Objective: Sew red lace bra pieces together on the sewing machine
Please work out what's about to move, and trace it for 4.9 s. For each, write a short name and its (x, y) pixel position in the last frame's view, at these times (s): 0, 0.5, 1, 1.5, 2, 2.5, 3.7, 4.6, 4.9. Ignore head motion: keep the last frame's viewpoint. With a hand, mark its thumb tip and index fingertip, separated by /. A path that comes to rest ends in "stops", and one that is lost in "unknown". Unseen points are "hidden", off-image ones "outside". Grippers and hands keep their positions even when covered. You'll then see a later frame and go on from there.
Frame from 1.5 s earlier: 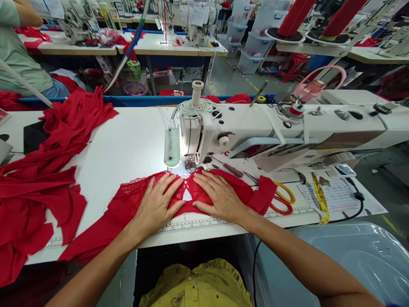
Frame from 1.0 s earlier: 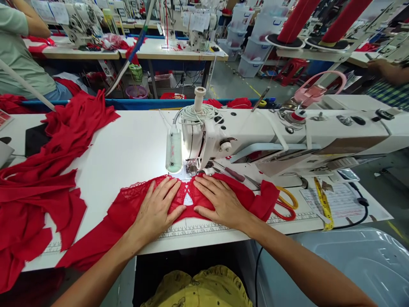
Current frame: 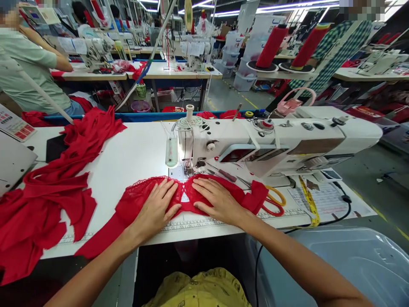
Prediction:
red lace bra: (185, 198) (185, 200) (179, 222) (148, 215) (164, 215) (166, 208) (82, 203) (136, 255) (144, 192)
left hand: (179, 202)/(178, 184) (158, 241)/(163, 221) unknown
right hand: (196, 202)/(190, 185) (222, 234)/(219, 215) (257, 220)/(238, 216) (217, 200)/(217, 203) (223, 200)/(223, 201) unknown

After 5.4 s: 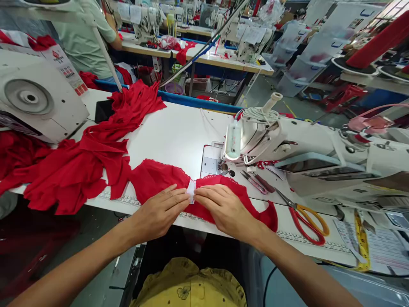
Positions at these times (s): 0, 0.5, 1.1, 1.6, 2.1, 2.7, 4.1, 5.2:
red lace bra: (192, 196) (192, 196) (180, 168) (174, 158) (183, 151) (197, 144) (196, 145) (195, 141)
left hand: (175, 209)/(192, 203) (177, 209)/(190, 202) (176, 178)/(178, 173) (202, 180)/(205, 168) (214, 181)/(213, 166) (214, 179)/(219, 178) (208, 175)/(221, 171) (204, 172)/(214, 168)
right hand: (211, 205)/(195, 201) (208, 203)/(195, 204) (233, 214)/(227, 206) (224, 272)/(217, 256) (215, 203)/(212, 197) (216, 200)/(219, 195) (229, 178)/(222, 170) (219, 192)/(220, 178)

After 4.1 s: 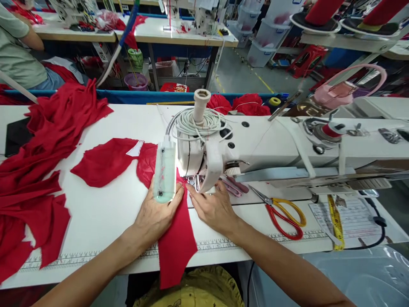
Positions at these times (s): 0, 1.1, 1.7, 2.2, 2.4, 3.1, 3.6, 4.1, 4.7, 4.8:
red lace bra: (147, 164) (146, 158) (140, 163) (141, 173) (120, 214) hidden hidden outside (174, 287) (173, 285)
left hand: (168, 199)/(184, 188) (168, 190)/(179, 182) (155, 198)/(171, 187) (135, 179)/(124, 176) (97, 201)/(101, 197) unknown
right hand: (194, 195)/(186, 185) (183, 218)/(183, 198) (185, 216)/(183, 209) (213, 181)/(212, 174) (218, 182)/(214, 178) unknown

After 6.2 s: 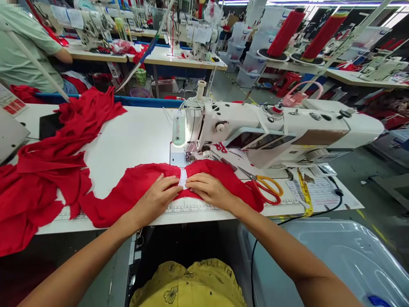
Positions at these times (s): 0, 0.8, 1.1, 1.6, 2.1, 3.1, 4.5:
left hand: (177, 194)/(185, 191) (172, 197)/(180, 180) (167, 200)/(180, 180) (164, 204)/(179, 180) (165, 203)/(179, 179) (166, 199)/(178, 179) (151, 230)/(153, 218)
right hand: (191, 190)/(184, 190) (198, 201)/(185, 181) (199, 203)/(185, 180) (199, 203)/(185, 180) (202, 204)/(186, 180) (213, 251)/(219, 254) (202, 218)/(198, 202)

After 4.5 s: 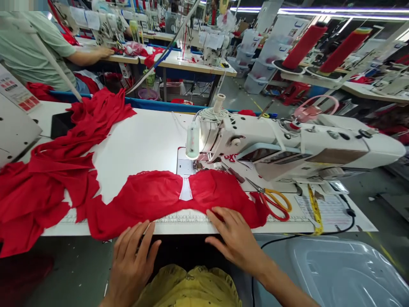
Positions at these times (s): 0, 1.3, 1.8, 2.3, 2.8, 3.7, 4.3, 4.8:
red lace bra: (185, 193) (216, 245) (202, 200) (199, 197) (197, 195) stops
left hand: (156, 239)/(158, 227) (139, 237)/(141, 215) (171, 220)/(186, 213) (191, 205)/(195, 189) (188, 206)/(190, 186) (184, 211)/(190, 184) (185, 210)/(190, 179) (185, 210)/(189, 179)
right hand: (209, 231)/(205, 213) (262, 229)/(255, 229) (239, 211)/(224, 206) (211, 217)/(202, 193) (210, 214)/(197, 185) (214, 215)/(197, 185) (214, 215)/(198, 183) (214, 216)/(199, 179)

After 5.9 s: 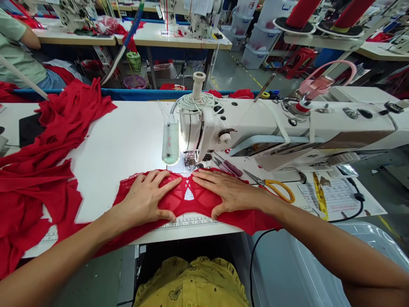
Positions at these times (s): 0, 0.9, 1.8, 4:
red lace bra: (189, 196) (188, 196) (188, 195) outside
left hand: (177, 215)/(178, 179) (175, 216)/(179, 178) (175, 216)/(179, 178) (393, 275)/outside

